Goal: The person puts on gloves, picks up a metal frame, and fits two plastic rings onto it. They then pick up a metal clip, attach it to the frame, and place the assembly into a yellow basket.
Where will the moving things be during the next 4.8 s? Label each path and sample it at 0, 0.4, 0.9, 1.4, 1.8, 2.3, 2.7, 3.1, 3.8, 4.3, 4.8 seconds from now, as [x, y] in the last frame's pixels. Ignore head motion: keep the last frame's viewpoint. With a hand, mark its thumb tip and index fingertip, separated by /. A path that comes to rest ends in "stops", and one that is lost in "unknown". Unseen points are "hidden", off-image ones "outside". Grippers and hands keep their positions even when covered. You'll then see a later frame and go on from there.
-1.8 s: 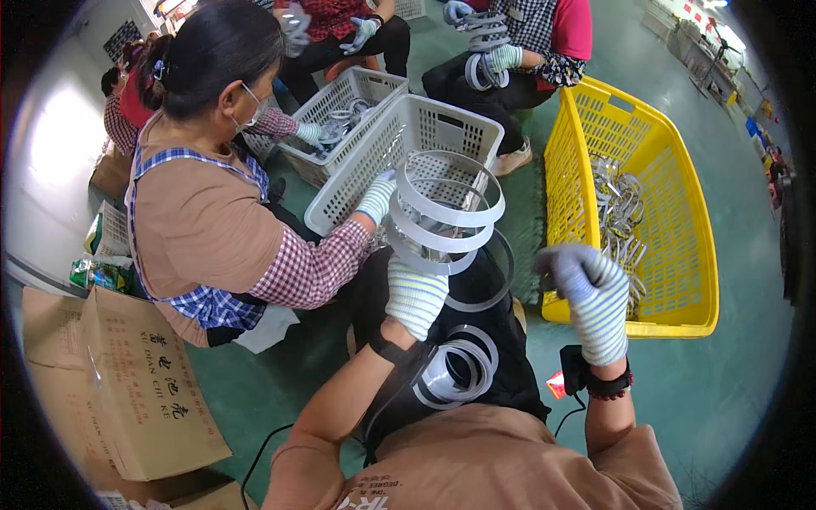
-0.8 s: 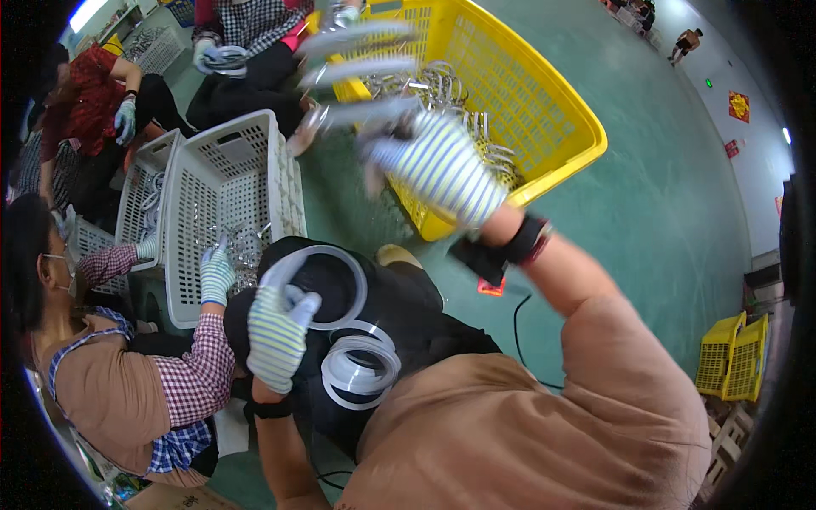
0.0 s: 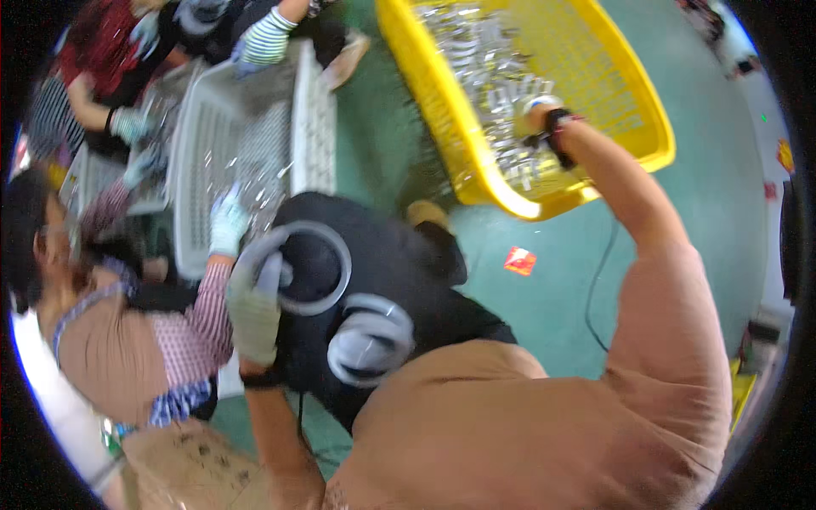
wavy metal wire frame: hidden hidden hidden hidden hidden hidden hidden [280, 171] [233, 103] [154, 117] [160, 155]
translucent plastic ring: [303, 268] [326, 246] [356, 270] [342, 264] [341, 263] [345, 272] [344, 264] [334, 276] [358, 256] [318, 175] [272, 114]
left hand: [275, 258]/[280, 237] [280, 222]/[273, 175] [261, 210]/[265, 196] [297, 192]/[295, 171] [306, 172]/[312, 157] [310, 172]/[306, 169] [318, 197]/[311, 191] [286, 212]/[285, 205] [216, 116]/[227, 105] [156, 154]/[165, 133] [168, 216]/[185, 189]
right hand: [518, 107]/[523, 85] [334, 224]/[328, 179] [347, 243]/[360, 237] [336, 236]/[352, 236] [336, 235]/[350, 236] [340, 243]/[354, 243] [341, 233]/[348, 233] [325, 248]/[334, 244] [348, 228]/[355, 225] [316, 144]/[317, 150] [282, 92]/[241, 78]

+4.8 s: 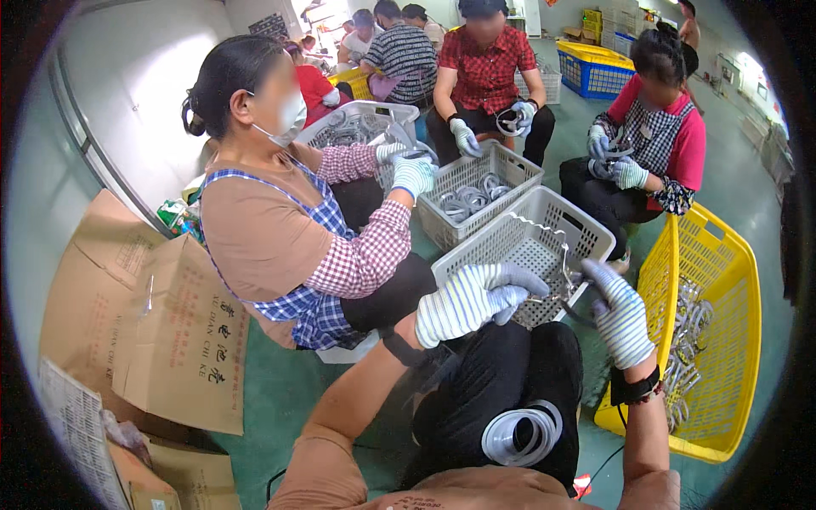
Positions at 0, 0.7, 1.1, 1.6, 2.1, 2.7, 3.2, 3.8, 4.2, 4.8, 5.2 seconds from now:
wavy metal wire frame: [551, 261] [565, 304] [536, 301] [529, 346] [528, 348] [541, 316] [544, 332] [542, 335] [532, 330] [532, 344] [510, 333]
translucent plastic ring: [587, 296] [546, 352] [611, 309] [582, 309] [579, 327] [572, 314] [549, 320] [549, 326] [536, 341] [538, 345] [509, 333]
left hand: [526, 293]/[538, 289] [577, 324]/[588, 320] [537, 310]/[538, 302] [521, 337]/[512, 332] [521, 347]/[514, 342] [530, 340]/[521, 340] [545, 349]/[550, 361] [548, 361]/[548, 382] [534, 379]/[541, 363] [538, 367]/[542, 377] [518, 356]/[529, 363]
right hand: [598, 290]/[592, 263] [571, 327]/[557, 323] [629, 308]/[615, 317] [596, 320]/[593, 312] [584, 362]/[589, 337] [566, 349]/[590, 302] [551, 362]/[573, 335] [552, 368]/[574, 311] [539, 357]/[560, 349] [543, 372]/[559, 339] [567, 386]/[576, 353]

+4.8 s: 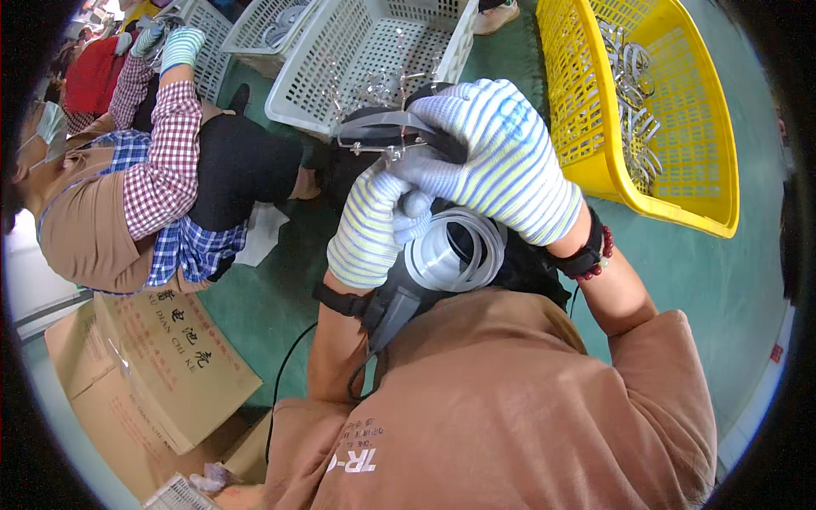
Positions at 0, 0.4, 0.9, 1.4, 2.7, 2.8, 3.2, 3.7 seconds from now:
wavy metal wire frame: [385, 134] [348, 134] [387, 146] [356, 150] [400, 159] [408, 160] [406, 163] [397, 144]
translucent plastic ring: [389, 131] [345, 136] [372, 153] [358, 159] [383, 165] [388, 167] [387, 164] [386, 151]
translucent plastic ring: [473, 224] [473, 224] [469, 225] [465, 226] [452, 80] [447, 90] [448, 104] [415, 118]
left hand: [413, 162]/[430, 172] [378, 160]/[402, 159] [406, 185]/[418, 182] [392, 166]/[403, 153] [366, 190]/[362, 181] [370, 184]/[366, 175] [373, 187]/[366, 176] [390, 183]/[383, 168]
right hand: [412, 170]/[413, 108] [473, 173]/[465, 118] [411, 180]/[404, 134] [469, 213]/[479, 204] [493, 58]/[474, 68] [478, 76]/[463, 79] [466, 132]/[464, 125] [447, 161]/[438, 88]

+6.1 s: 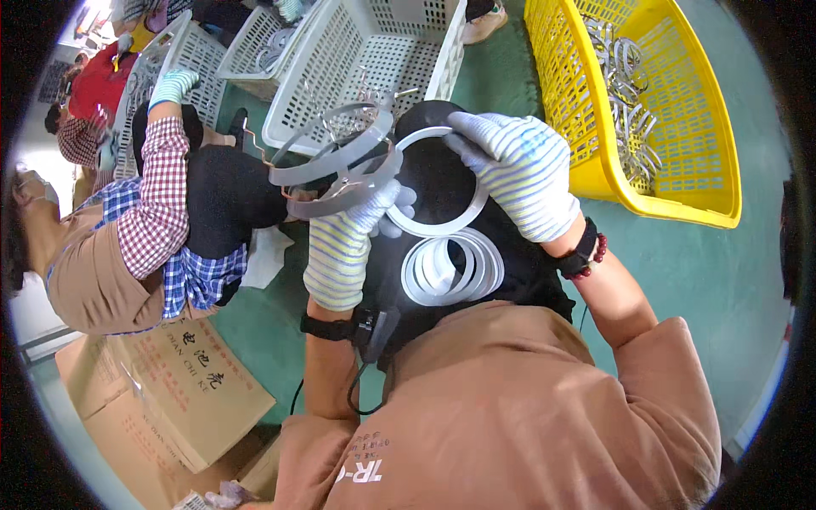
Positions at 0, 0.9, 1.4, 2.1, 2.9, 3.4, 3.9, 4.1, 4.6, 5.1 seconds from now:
wavy metal wire frame: [331, 156] [352, 159] [401, 177] [399, 194] [335, 120] [410, 76] outside [668, 91] [651, 100] hidden
translucent plastic ring: [344, 186] [348, 182] [380, 205] [387, 214] [347, 160] [417, 113] hidden hidden hidden hidden
translucent plastic ring: [331, 143] [355, 148] [401, 174] [406, 183] [336, 117] [407, 74] hidden hidden hidden hidden
translucent plastic ring: [433, 182] [444, 74] [441, 131] [435, 169] [322, 74] [395, 35] hidden hidden hidden hidden
translucent plastic ring: hidden [375, 216] [385, 248] [391, 267] [428, 219] [517, 169] [616, 103] [678, 121] [671, 108] [427, 193]
left hand: [389, 178]/[387, 175] [365, 187]/[365, 179] [365, 263]/[367, 245] [357, 289]/[363, 272] [395, 154]/[397, 161] [450, 119]/[461, 114] [470, 141]/[475, 127] [419, 123]/[427, 113] [321, 81]/[343, 83] [365, 115]/[353, 100]
right hand: [453, 144]/[457, 125] [477, 66]/[463, 61] [434, 147]/[424, 104] [458, 232]/[434, 147] [500, 166]/[481, 122] [531, 118]/[519, 145] [641, 84]/[626, 76] [673, 104]/[672, 120] [669, 87]/[663, 101] [452, 173]/[448, 172]

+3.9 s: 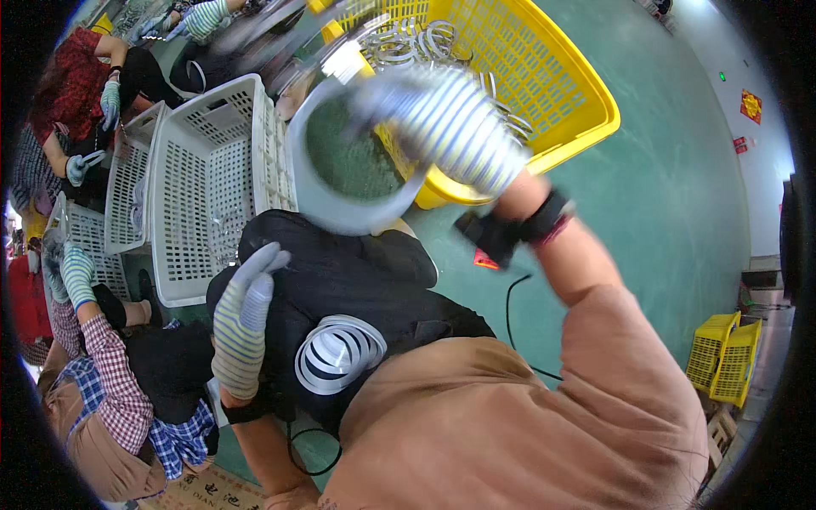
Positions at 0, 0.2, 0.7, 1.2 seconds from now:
wavy metal wire frame: [274, 38] [463, 60] [452, 81] hidden
translucent plastic ring: [357, 156] [489, 82] [476, 74] [268, 321]
left hand: [263, 276]/[271, 251] [227, 280]/[235, 260] [161, 274]/[179, 260] [226, 251]/[215, 239]
right hand: [367, 119]/[362, 114] [474, 69]/[482, 85] [463, 56]/[465, 73] [276, 297]/[278, 294]

